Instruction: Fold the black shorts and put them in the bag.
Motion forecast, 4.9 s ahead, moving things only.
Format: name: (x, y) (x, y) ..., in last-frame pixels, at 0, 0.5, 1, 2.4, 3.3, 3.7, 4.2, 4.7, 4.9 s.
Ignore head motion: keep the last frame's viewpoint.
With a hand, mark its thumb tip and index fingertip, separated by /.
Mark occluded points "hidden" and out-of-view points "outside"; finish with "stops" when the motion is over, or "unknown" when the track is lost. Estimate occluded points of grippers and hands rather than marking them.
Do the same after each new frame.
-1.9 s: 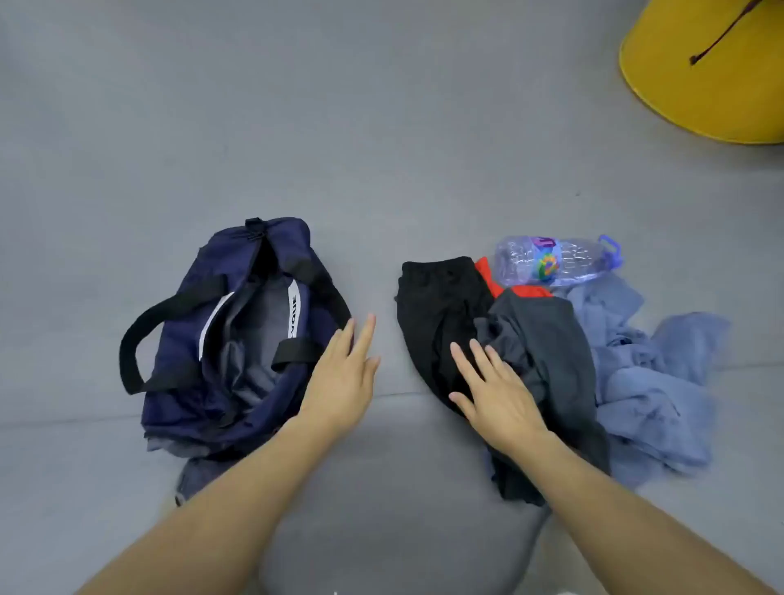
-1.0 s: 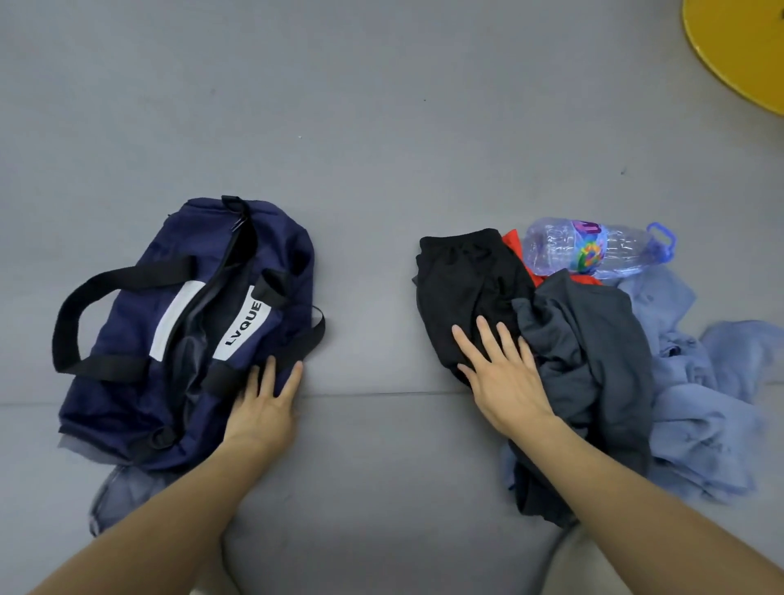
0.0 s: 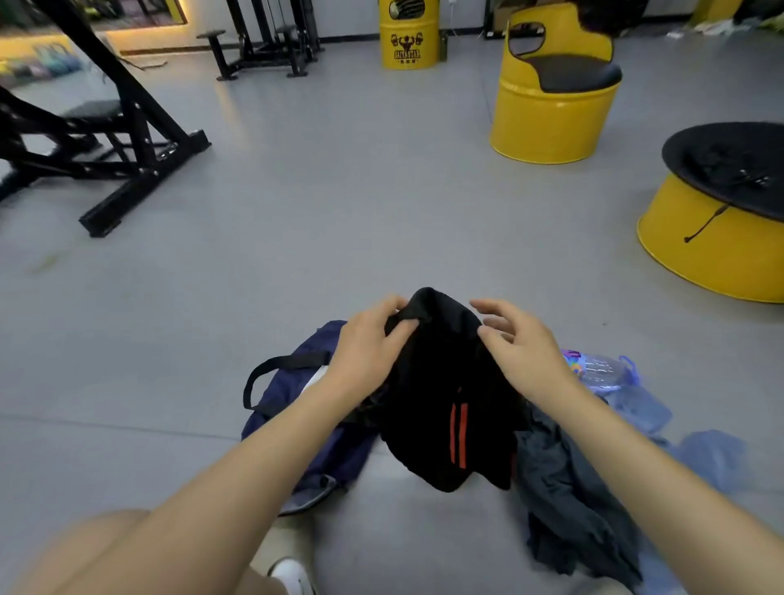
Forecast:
black shorts with red stripes: (443, 386) (432, 467) (444, 462) (413, 398) (433, 432) (412, 437) (405, 442) (400, 452) (394, 454)
left hand: (413, 318)/(416, 319) (417, 374)/(429, 357) (419, 385)/(416, 338) (368, 338)/(366, 326) (364, 530)/(379, 498) (339, 478)/(335, 449) (421, 533)/(409, 498) (357, 526)/(364, 491) (358, 555)/(363, 523)
right hand: (481, 328)/(464, 304) (423, 382)/(395, 321) (448, 363)/(423, 313) (506, 318)/(485, 310) (480, 553)/(467, 526) (419, 572)/(417, 556) (476, 459)/(471, 432) (454, 530)/(463, 491) (481, 551)/(469, 505)

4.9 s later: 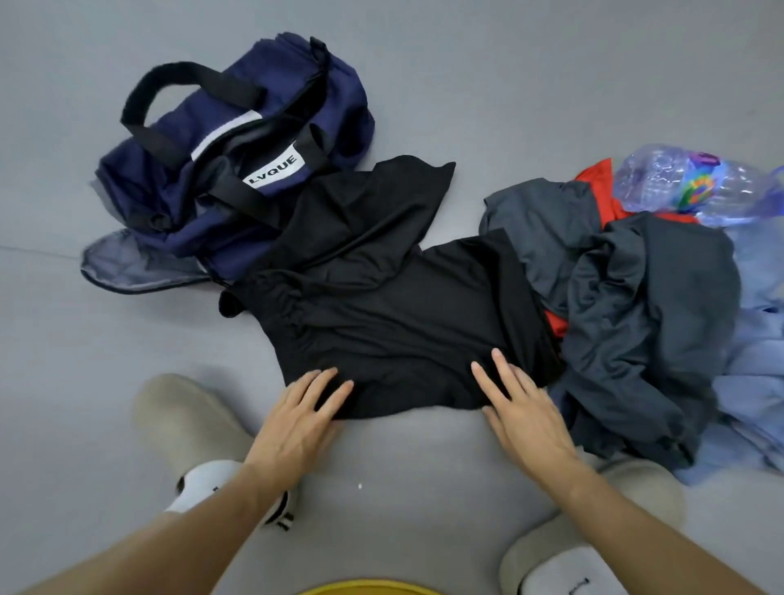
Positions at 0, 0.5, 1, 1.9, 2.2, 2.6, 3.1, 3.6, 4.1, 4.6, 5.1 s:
black shorts with red stripes: (386, 301) (379, 302) (378, 349) (361, 290) (405, 264) (408, 287) (405, 277) (415, 305) (422, 209) (439, 241) (429, 301)
left hand: (334, 422)/(340, 384) (293, 431)/(306, 409) (282, 478)/(299, 445) (301, 374)/(293, 339) (382, 356)/(368, 320) (333, 426)/(348, 385) (358, 416)/(364, 377) (364, 392)/(377, 359) (339, 93)/(370, 39) (349, 277)/(382, 246) (386, 401)/(391, 372)
right hand: (491, 420)/(483, 369) (563, 407)/(531, 371) (556, 371)/(541, 360) (367, 347)/(371, 312) (447, 302)/(426, 265) (417, 455)/(402, 397) (424, 381)/(424, 372) (438, 419)/(426, 375) (530, 77)/(517, 26) (489, 318)/(471, 274) (439, 412)/(434, 386)

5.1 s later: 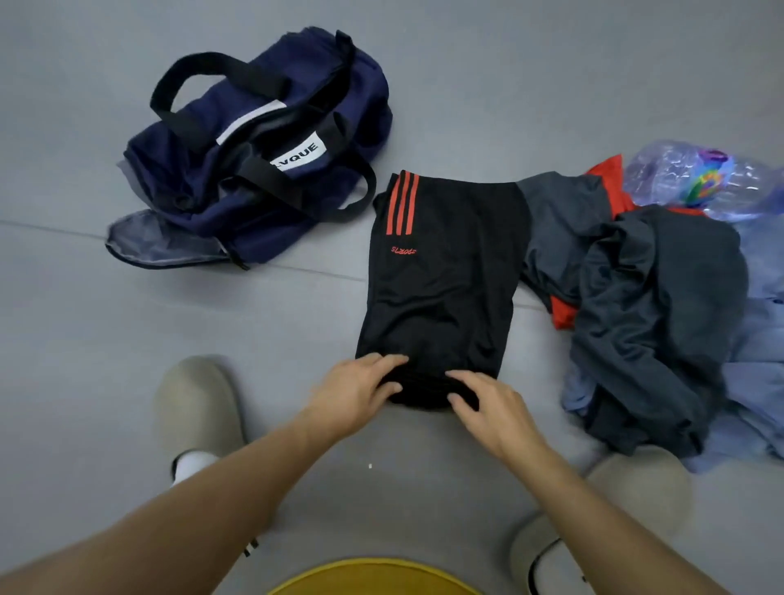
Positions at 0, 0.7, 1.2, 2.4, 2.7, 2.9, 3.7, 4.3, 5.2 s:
black shorts with red stripes: (443, 285) (446, 269) (443, 262) (421, 294) (414, 295) (419, 295) (399, 313) (403, 285) outside
left hand: (399, 381)/(405, 353) (415, 379)/(423, 325) (397, 339)/(410, 311) (388, 325)/(379, 289) (383, 296)/(362, 274) (390, 342)/(393, 299) (376, 303)/(357, 297) (397, 251)/(355, 206) unknown
right hand: (451, 393)/(446, 369) (445, 380)/(449, 329) (448, 319)/(445, 323) (444, 321)/(452, 306) (447, 316)/(452, 287) (425, 355)/(429, 301) (419, 317)/(405, 268) (398, 264)/(414, 204) outside

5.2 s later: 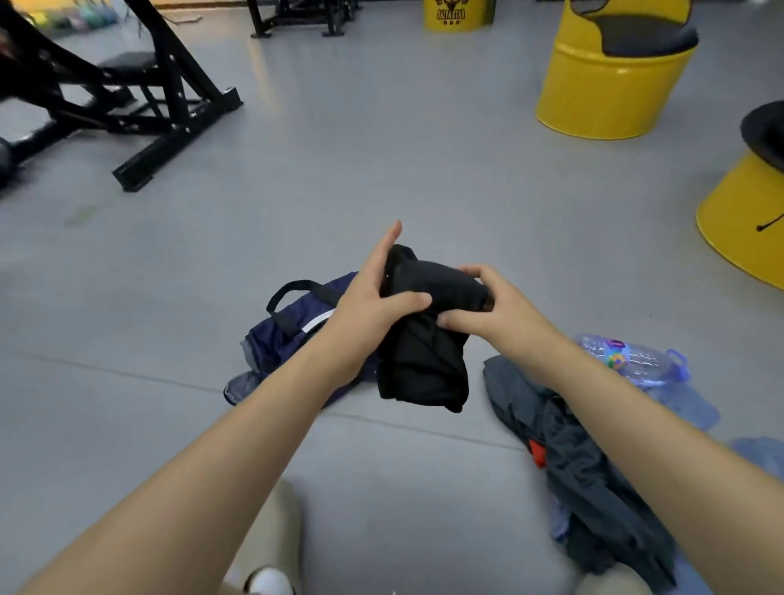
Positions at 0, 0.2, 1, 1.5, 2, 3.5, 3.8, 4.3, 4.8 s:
black shorts with red stripes: (426, 329) (455, 310) (405, 281) (366, 289) (273, 332) (365, 354) (366, 355) (406, 336) (432, 340)
navy duffel bag: (300, 334) (300, 334) (300, 334) (300, 334) (300, 334) (370, 387) (370, 383) (381, 376) (394, 369)
left hand: (432, 296)/(403, 222) (443, 269)/(417, 207) (405, 263)/(388, 192) (364, 288)/(341, 233) (274, 336)/(252, 306) (366, 364)/(355, 327) (365, 365)/(353, 328) (404, 343)/(397, 306) (435, 347)/(432, 312)
right hand: (438, 319)/(446, 282) (461, 273)/(442, 263) (417, 277)/(461, 185) (376, 280)/(383, 240) (316, 370)/(311, 352) (390, 347)/(391, 339) (393, 336)/(406, 333) (434, 339)/(429, 305) (451, 330)/(430, 302)

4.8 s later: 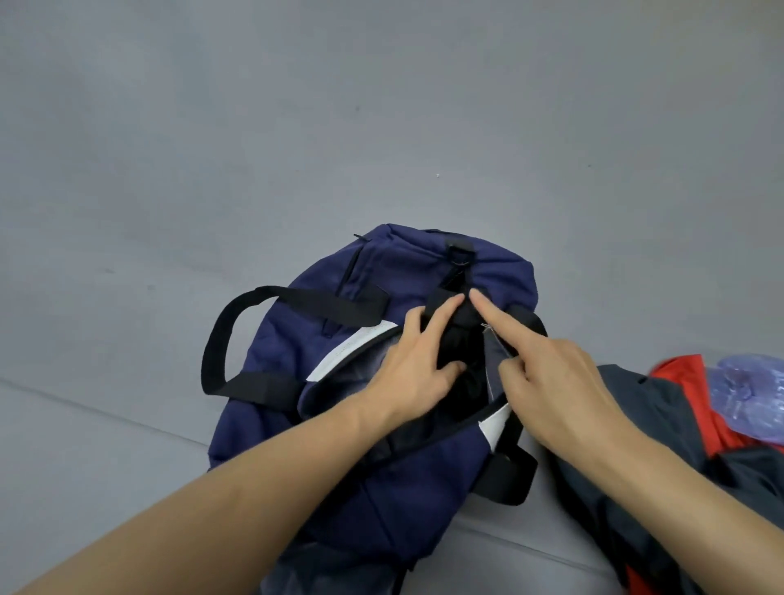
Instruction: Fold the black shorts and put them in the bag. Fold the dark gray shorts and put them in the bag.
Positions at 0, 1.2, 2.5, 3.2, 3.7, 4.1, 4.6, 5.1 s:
black shorts with red stripes: (458, 350) (445, 308) hidden hidden hidden hidden hidden hidden
dark gray shorts with white stripes: (741, 491) (741, 491) (711, 563) outside outside outside outside outside
navy duffel bag: (374, 393) (390, 372) (405, 375) (287, 358) stops
left hand: (462, 364)/(464, 291) (441, 331)/(428, 275) (455, 498)/(472, 445) unknown
right hand: (511, 352)/(470, 281) (465, 338)/(479, 265) outside/(729, 520) unknown

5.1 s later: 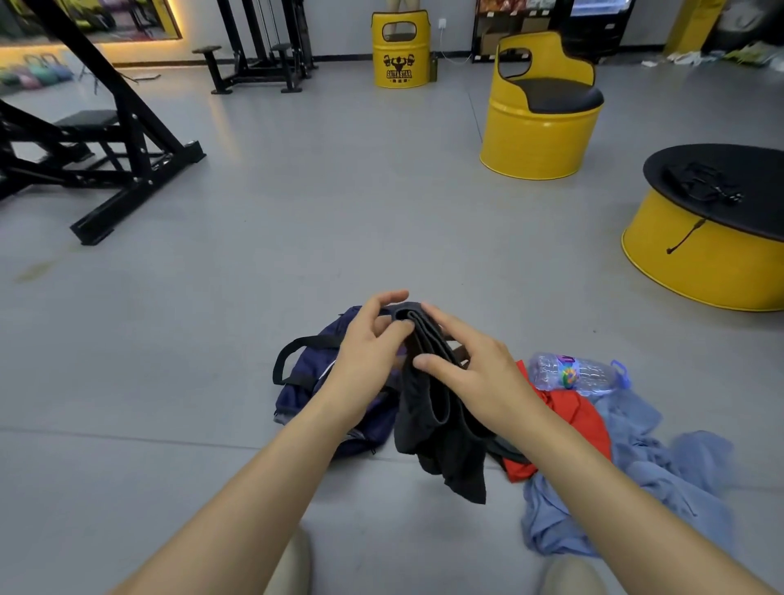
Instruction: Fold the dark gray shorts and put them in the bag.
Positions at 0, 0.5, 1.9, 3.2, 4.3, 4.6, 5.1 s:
dark gray shorts with white stripes: (435, 405) (437, 398) (485, 409) (448, 368) (455, 409) (445, 412) (457, 336)
left hand: (404, 321)/(413, 296) (339, 337)/(371, 317) (364, 249)/(346, 252) (362, 272)/(357, 274) (438, 351)/(445, 295) (428, 329)/(432, 311) (434, 314)/(439, 299)
right hand: (418, 355)/(421, 301) (493, 320)/(481, 309) (590, 274)/(543, 247) (515, 280)/(537, 298) (467, 341)/(445, 335) (468, 323)/(458, 317) (483, 318)/(471, 309)

